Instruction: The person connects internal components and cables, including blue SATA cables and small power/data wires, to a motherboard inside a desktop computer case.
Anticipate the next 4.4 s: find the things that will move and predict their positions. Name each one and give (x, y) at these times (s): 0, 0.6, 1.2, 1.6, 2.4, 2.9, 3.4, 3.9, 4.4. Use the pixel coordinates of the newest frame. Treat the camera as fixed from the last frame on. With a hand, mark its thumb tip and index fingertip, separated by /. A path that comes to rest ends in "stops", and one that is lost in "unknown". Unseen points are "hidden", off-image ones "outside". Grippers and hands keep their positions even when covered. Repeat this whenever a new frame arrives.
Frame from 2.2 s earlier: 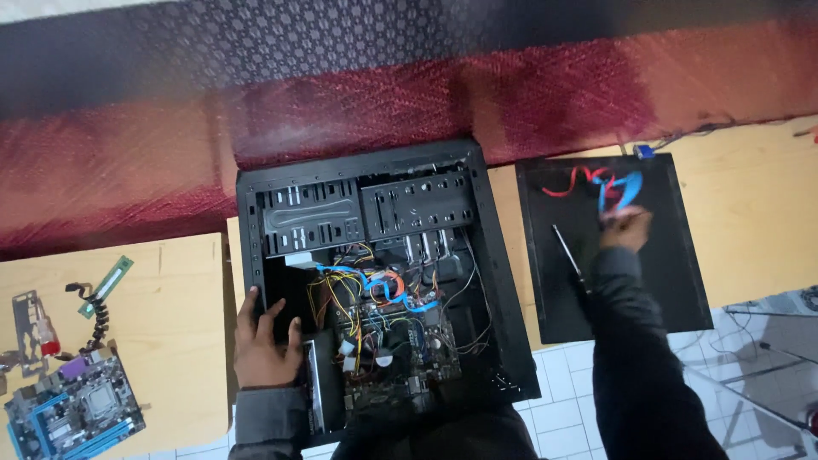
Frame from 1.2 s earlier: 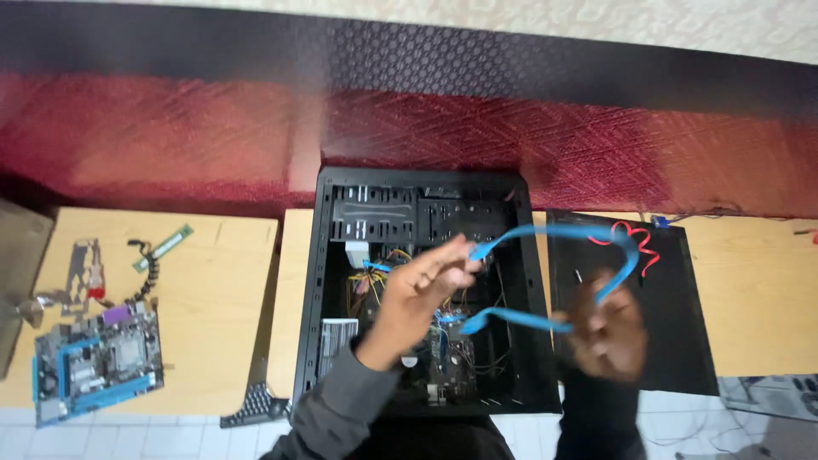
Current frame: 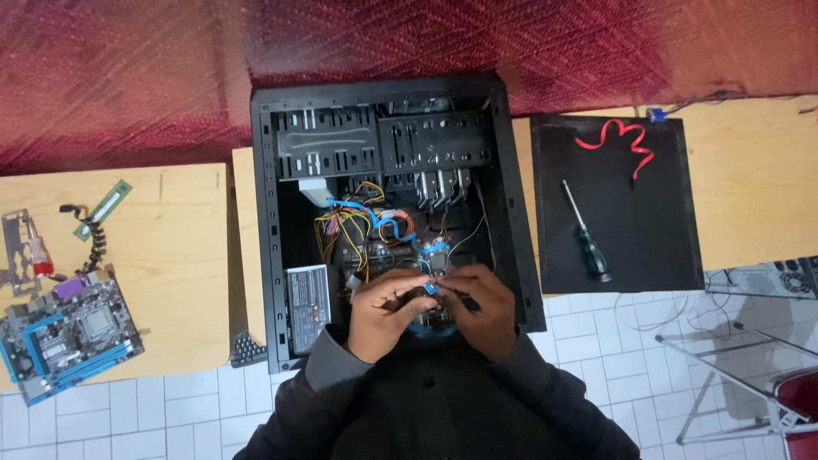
blue SATA cable: (432, 327) (450, 298) (446, 266) (444, 253) (452, 262) (448, 261) (453, 261) (449, 269) (446, 261)
left hand: (429, 299)/(423, 280) (425, 287)/(428, 272) (430, 241)/(431, 238) (418, 223)/(438, 214) (458, 188)/(464, 164) (461, 190)/(466, 167) (463, 195)/(468, 170) (463, 197)/(467, 172) (457, 202)/(462, 171)
right hand: (438, 291)/(438, 280) (439, 300)/(442, 279) (451, 233)/(449, 235) (456, 220)/(455, 219) (456, 217)/(459, 232) (455, 217)/(455, 227) (454, 221)/(457, 225) (453, 219)/(456, 231) (448, 217)/(454, 226)

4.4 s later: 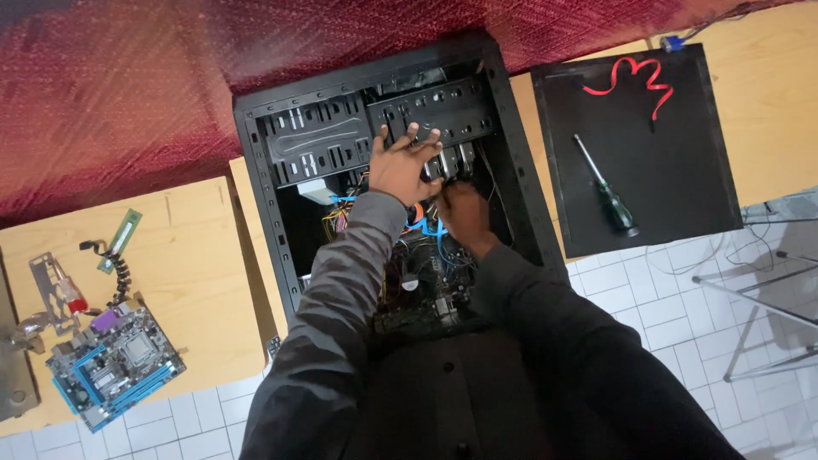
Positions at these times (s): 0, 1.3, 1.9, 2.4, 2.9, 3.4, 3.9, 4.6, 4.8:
blue SATA cable: (441, 243) (444, 243) (469, 249) (434, 273) (435, 292) (460, 278) (453, 259) (439, 239) (442, 243)
left hand: (440, 182)/(441, 148) (410, 229)/(416, 223) (433, 244)/(439, 230) (414, 245)/(414, 217) (440, 265)/(433, 230) (462, 254)/(452, 227) (445, 251)/(460, 239) (480, 256)/(470, 261) (482, 268)/(470, 272)
right hand: (436, 198)/(444, 205) (485, 268)/(482, 262) (470, 308)/(465, 298) (443, 313)/(439, 305) (449, 267)/(453, 253) (475, 231)/(473, 225) (470, 196)/(475, 175) (470, 202)/(469, 204) (471, 214)/(474, 218)

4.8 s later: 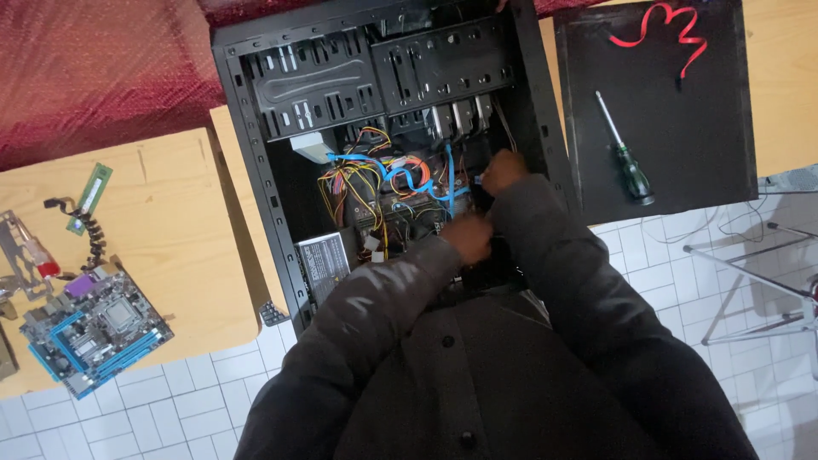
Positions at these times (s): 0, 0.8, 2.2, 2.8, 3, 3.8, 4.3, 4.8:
blue SATA cable: (452, 204) (454, 211) (462, 246) stops
left hand: (495, 231)/(482, 235) (498, 246)/(480, 249) (424, 90)/(435, 67) (427, 91)/(436, 68) (426, 92)/(436, 69) (426, 91)/(436, 68) (424, 89)/(433, 69) (419, 91)/(431, 72)
right hand: (484, 174)/(487, 178) (481, 183)/(493, 188) (488, 191)/(497, 200) (485, 192)/(496, 204) (481, 191)/(493, 205) (480, 192)/(495, 204) (482, 188)/(487, 191) (486, 177)/(493, 187)

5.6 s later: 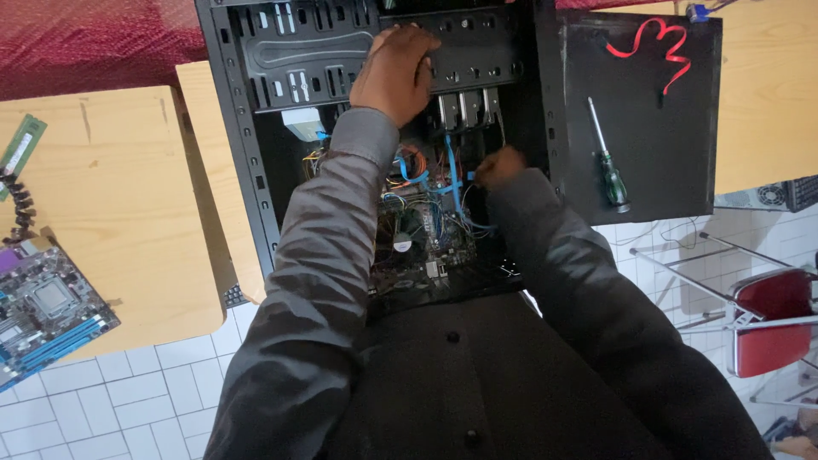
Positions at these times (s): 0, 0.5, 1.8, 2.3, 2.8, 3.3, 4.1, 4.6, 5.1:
blue SATA cable: (464, 220) (466, 221) (455, 215) (459, 226) (455, 217) (458, 216) (468, 226) (483, 241) (483, 241)
left hand: (422, 61)/(435, 44) (422, 64)/(436, 45) (711, 396)/(794, 387) (786, 369)/outside (469, 134)/(493, 117) (470, 138)/(486, 98) (460, 134)/(484, 110) (440, 125)/(457, 120) (511, 93)/(562, 18)
right hand: (476, 176)/(477, 178) (474, 179)/(473, 181) (462, 189)/(469, 198) (453, 188)/(466, 198) (467, 179)/(478, 189) (463, 176)/(466, 180) (402, 245)/(380, 163) (251, 446)/(207, 431) (468, 157)/(470, 157)

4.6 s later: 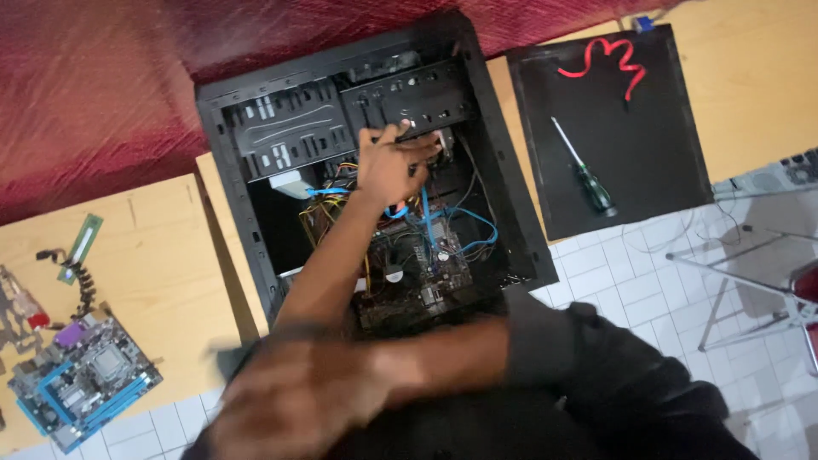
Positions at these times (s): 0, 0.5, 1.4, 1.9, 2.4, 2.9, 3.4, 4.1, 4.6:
blue SATA cable: (447, 245) (447, 245) (447, 245) (431, 251) (386, 240) (386, 240) (386, 240) (441, 252) (445, 249)
left hand: (423, 161)/(439, 154) (455, 122)/(471, 58) (552, 294)/(590, 295) (401, 143)/(399, 113) (401, 151)/(402, 113) (404, 147)/(401, 109) (405, 145)/(400, 111) (413, 145)/(405, 108) (409, 146)/(407, 107)
right hand: (271, 453)/(231, 436) (447, 183)/(450, 183) (459, 29)/(458, 47) (438, 213)/(446, 214) (308, 331)/(281, 287) (255, 456)/outside (411, 278)/(374, 252) (443, 211)/(448, 209) (445, 205)/(449, 211)

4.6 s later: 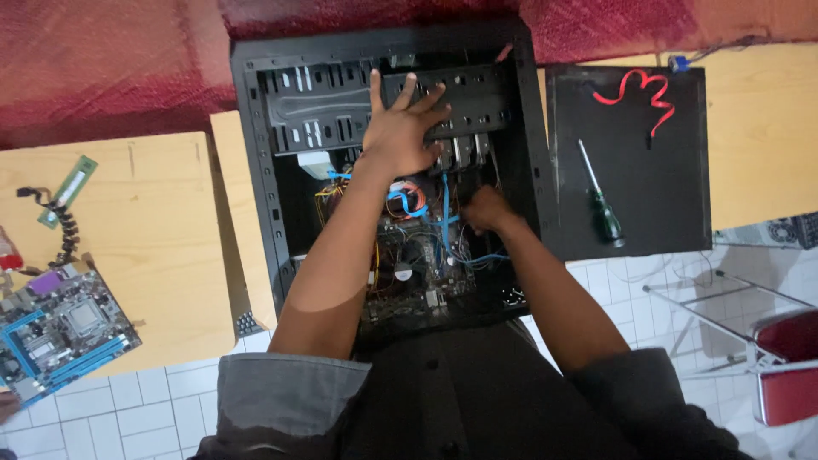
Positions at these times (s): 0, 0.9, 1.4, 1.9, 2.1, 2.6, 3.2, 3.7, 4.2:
curly red SATA cable: (645, 82) (645, 82) (645, 82) (626, 103) (648, 89) (542, 182) (468, 284) (422, 253) (441, 257)
left hand: (445, 149)/(448, 108) (449, 170)/(462, 110) (449, 164)/(453, 109) (440, 188)/(443, 127) (446, 186)/(448, 125) (486, 332)/(445, 266) (399, 284)/(422, 261) (317, 304)/(355, 253) (411, 284)/(367, 251)
right hand: (461, 211)/(464, 218) (560, 189)/(553, 178) (621, 173)/(619, 177) (621, 158)/(625, 157) (654, 147)/(643, 149) (588, 271)/(579, 260) (534, 230)/(518, 230) (517, 232)/(508, 216) (500, 240)/(494, 225)

